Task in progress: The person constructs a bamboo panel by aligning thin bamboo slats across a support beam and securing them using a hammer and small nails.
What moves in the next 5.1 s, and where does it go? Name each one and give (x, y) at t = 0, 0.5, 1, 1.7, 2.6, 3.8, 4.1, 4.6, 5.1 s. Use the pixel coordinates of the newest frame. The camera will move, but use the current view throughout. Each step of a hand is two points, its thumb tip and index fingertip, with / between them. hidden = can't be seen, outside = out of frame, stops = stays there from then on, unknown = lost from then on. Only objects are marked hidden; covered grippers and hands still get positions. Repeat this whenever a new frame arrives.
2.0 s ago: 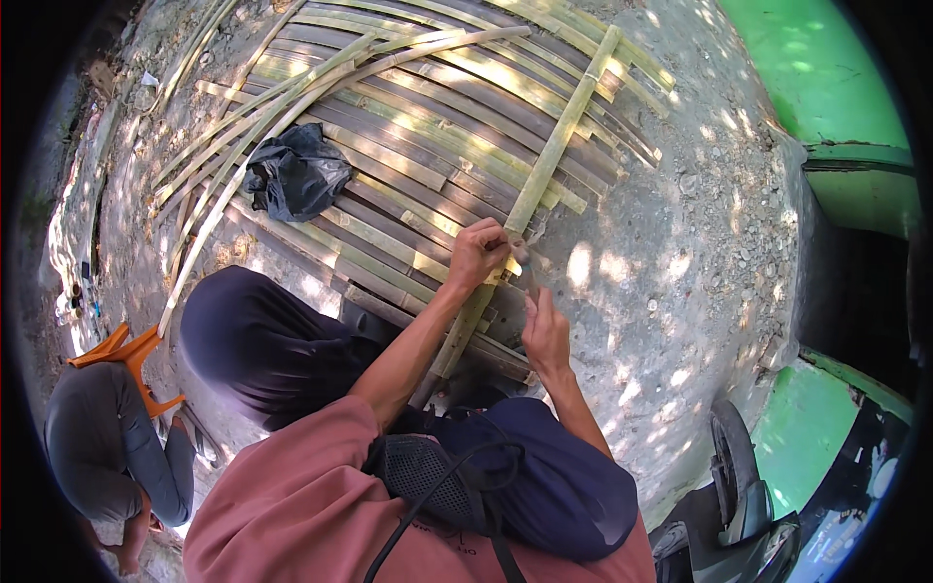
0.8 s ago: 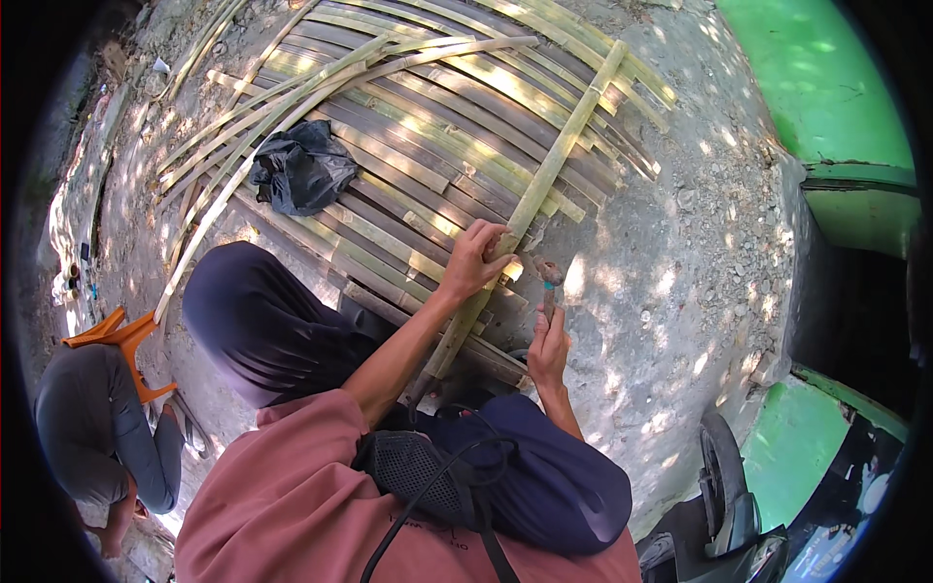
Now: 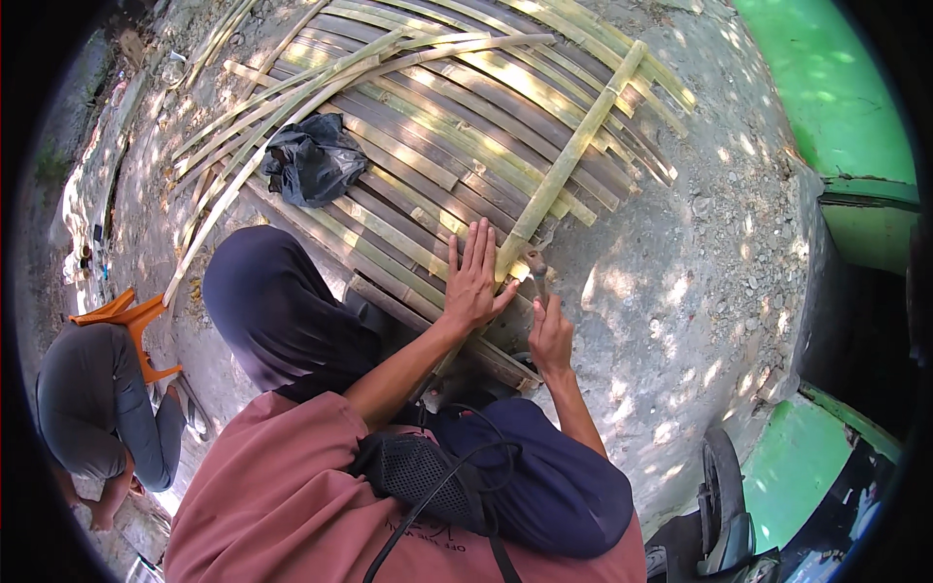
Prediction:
hammer with teal handle: (541, 286) (538, 292) (543, 310) (554, 331) (554, 268) (552, 279) (624, 301) (565, 282) (557, 272)
right hand: (537, 303)/(541, 296) (532, 302)/(540, 292) (538, 317)/(548, 303) (544, 320)/(547, 309) (551, 287)/(556, 284) (545, 293)/(554, 296) (587, 295)/(581, 291) (566, 293)/(566, 291) (551, 289)/(558, 289)

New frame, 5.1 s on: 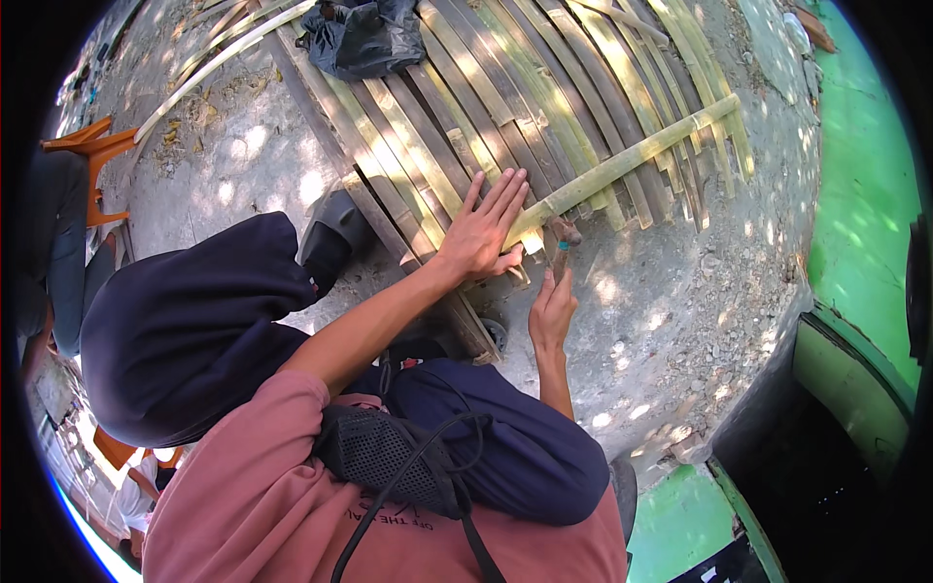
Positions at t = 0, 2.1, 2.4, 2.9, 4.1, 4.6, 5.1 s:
hammer with teal handle: (561, 258) (605, 204) (598, 220) (620, 272) (602, 314) (573, 278) (570, 271)
right hand: (549, 271)/(554, 274) (602, 228)/(597, 242) (599, 238)/(598, 253) (586, 271)/(586, 267) (565, 284)/(566, 285) (550, 277)/(558, 276) (560, 275)/(568, 269)

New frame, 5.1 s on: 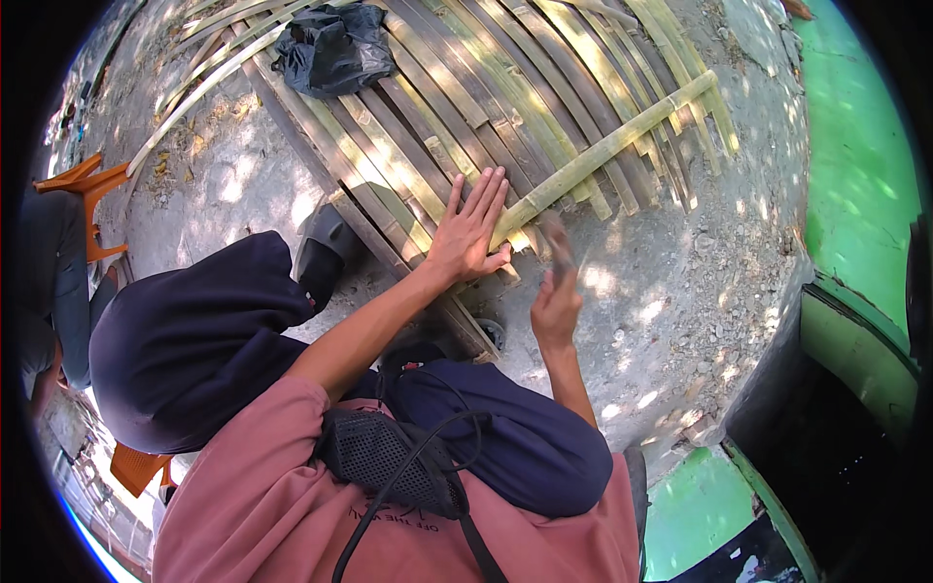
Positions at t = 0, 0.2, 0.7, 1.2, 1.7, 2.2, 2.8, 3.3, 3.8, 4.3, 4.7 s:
hammer with teal handle: (558, 265) (548, 250) (551, 255) (549, 256) (568, 291) (558, 255) (550, 339) (537, 344) (540, 339) (530, 347) (531, 354)
right hand: (549, 270)/(557, 263) (539, 267)/(547, 266) (545, 274)/(550, 276) (534, 275)/(536, 272) (541, 278)/(548, 278) (547, 270)/(545, 274) (536, 344)/(524, 348) (523, 349)/(518, 349) (527, 344)/(518, 346) (517, 352)/(510, 352) (519, 356)/(512, 355)

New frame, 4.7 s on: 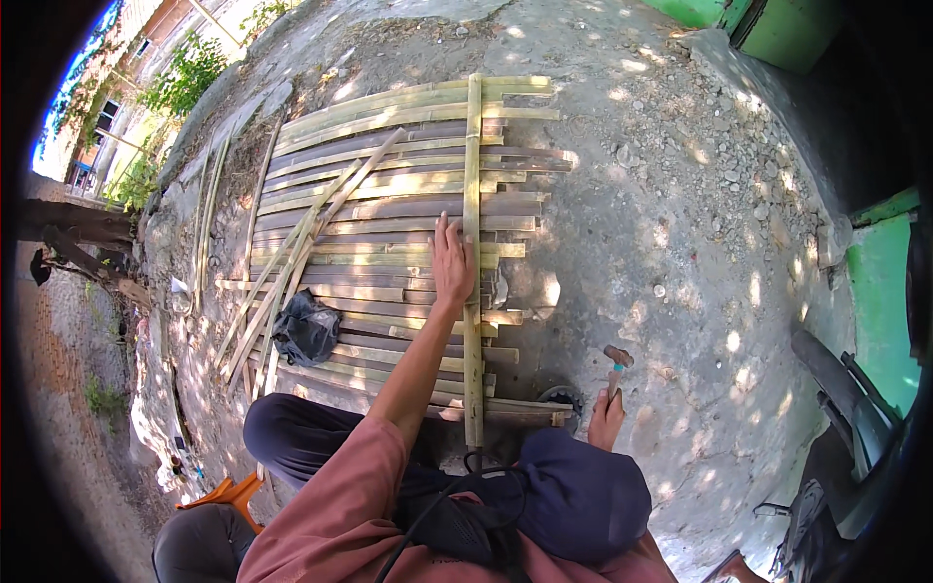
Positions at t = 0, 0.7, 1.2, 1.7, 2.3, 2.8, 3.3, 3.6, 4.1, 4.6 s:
hammer with teal handle: (614, 379) (588, 349) (615, 372) (603, 373) stops
black plastic bag: (306, 329) (306, 329) (306, 329) (317, 326) (324, 324) (321, 318) (314, 324) stops
left hand: (466, 240)/(459, 221) (482, 240)/(462, 217) (281, 274)/(282, 276) (299, 330)/(298, 308) (315, 315)/(313, 319) (314, 312)/(313, 308) (294, 316)/(307, 305) (298, 313)/(312, 301) (296, 308)/(309, 296) (299, 338)/(301, 325)
right hand: (604, 390)/(603, 393) (581, 364)/(583, 368) (603, 389)/(605, 389) (591, 388)/(594, 391) (593, 394)/(595, 400) stops

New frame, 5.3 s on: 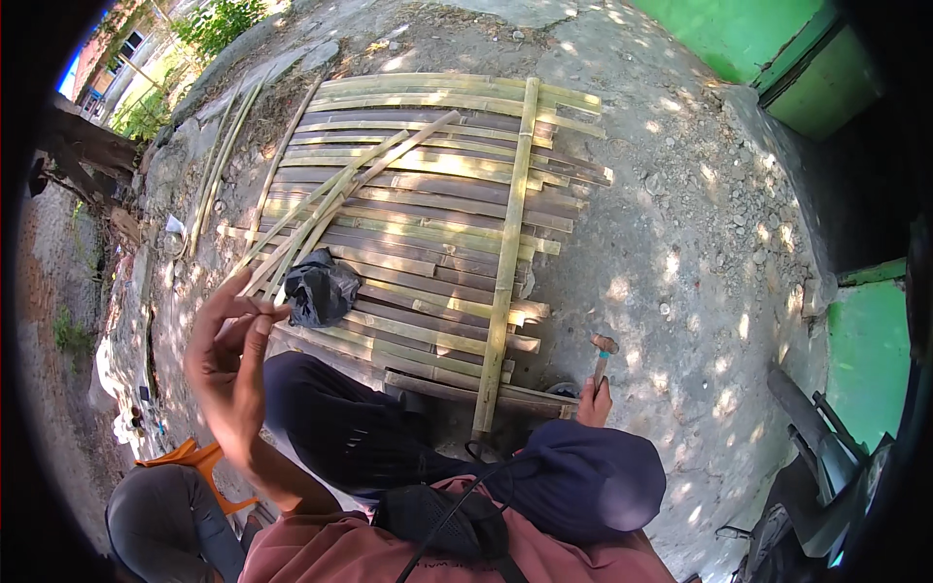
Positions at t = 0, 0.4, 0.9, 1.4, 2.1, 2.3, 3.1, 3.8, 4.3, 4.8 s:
hammer with teal handle: (601, 364) (598, 360) (603, 380) (603, 379) (599, 355) (588, 333) (536, 298) (537, 300) (549, 286) (556, 296)
small metal nail: (274, 312) (497, 287) (501, 279) (511, 282) stops
left hand: (262, 320)/(243, 274) (490, 287)/(492, 281) (496, 282)/(502, 273) (507, 286)/(508, 279) (511, 285)/(507, 280) (511, 285)/(508, 281) (513, 288)/(509, 283) stops
right hand: (590, 380)/(588, 385) (589, 375)/(587, 376) (592, 392)/(588, 395) (592, 391)/(588, 394) (589, 372)/(588, 374) (580, 352)/(581, 352) (541, 318)/(544, 306) (540, 322)/(543, 312) (547, 305)/(550, 293) (550, 313)/(551, 303)

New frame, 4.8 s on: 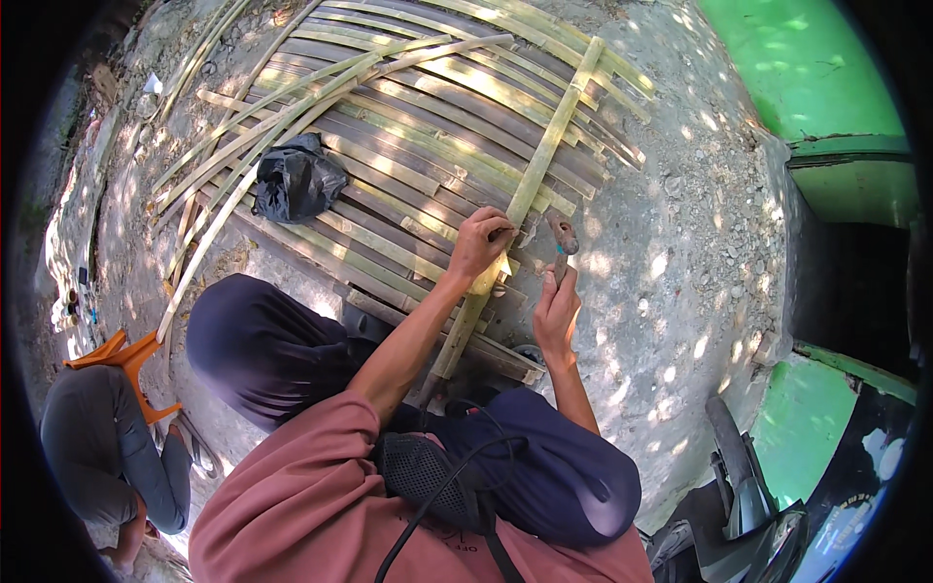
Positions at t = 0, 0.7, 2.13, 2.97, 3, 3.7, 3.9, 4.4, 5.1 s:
hammer with teal handle: (561, 258) (552, 255) (534, 253) (556, 253) (565, 256) (541, 256) (584, 257) (567, 264) (533, 257)
left hand: (517, 237)/(513, 226) (520, 236)/(509, 230) (522, 232)/(509, 226) (521, 259)/(485, 202) (518, 259)/(481, 202) unknown

